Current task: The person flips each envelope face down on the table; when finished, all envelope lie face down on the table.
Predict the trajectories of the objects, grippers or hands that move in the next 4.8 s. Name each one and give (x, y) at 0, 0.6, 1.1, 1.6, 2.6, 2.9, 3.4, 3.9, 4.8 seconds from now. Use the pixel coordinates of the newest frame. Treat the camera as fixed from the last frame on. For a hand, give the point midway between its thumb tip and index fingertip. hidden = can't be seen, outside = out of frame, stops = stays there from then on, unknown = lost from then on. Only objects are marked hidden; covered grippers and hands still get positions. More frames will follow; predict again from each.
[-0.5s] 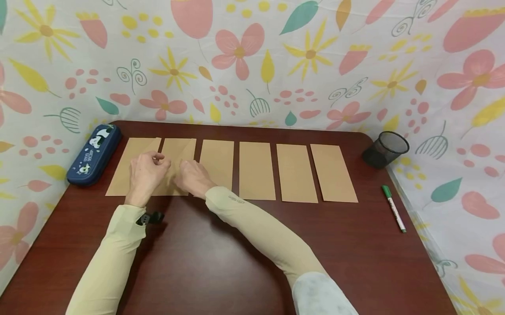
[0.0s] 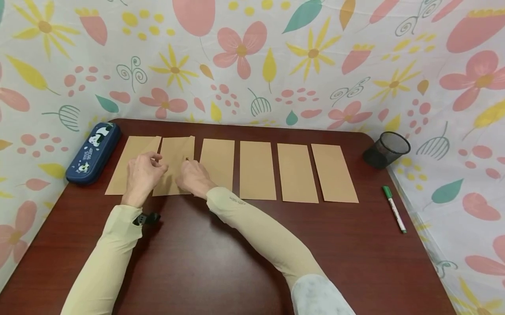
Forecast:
brown paper envelope: (174, 164) (173, 160) (175, 159) (177, 156) (176, 156) (177, 152) (172, 152) (172, 156) (176, 164)
left hand: (171, 161) (167, 164) (169, 166) (170, 165) (182, 165) (179, 161) (170, 159) (165, 162) (170, 175)
right hand: (191, 178) (200, 181) (203, 174) (200, 167) (189, 166) (180, 167) (189, 166) (195, 167) (198, 184)

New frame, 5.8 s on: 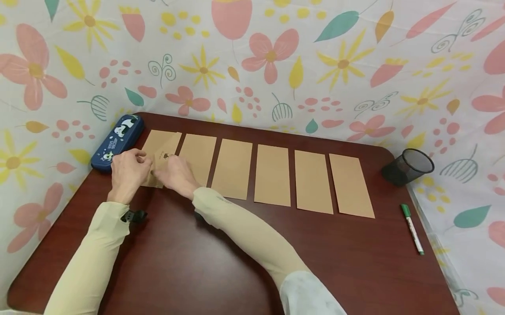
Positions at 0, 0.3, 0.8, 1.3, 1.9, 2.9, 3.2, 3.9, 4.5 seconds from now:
brown paper envelope: (155, 157) (155, 157) (155, 157) (153, 157) (151, 150) (154, 140) (149, 139) (143, 132) (149, 143)
left hand: (154, 156) (149, 157) (143, 162) (142, 167) (144, 158) (159, 153) (164, 148) (142, 145) (139, 149)
right hand: (170, 174) (166, 171) (168, 171) (174, 169) (179, 156) (171, 152) (163, 153) (158, 151) (171, 163)

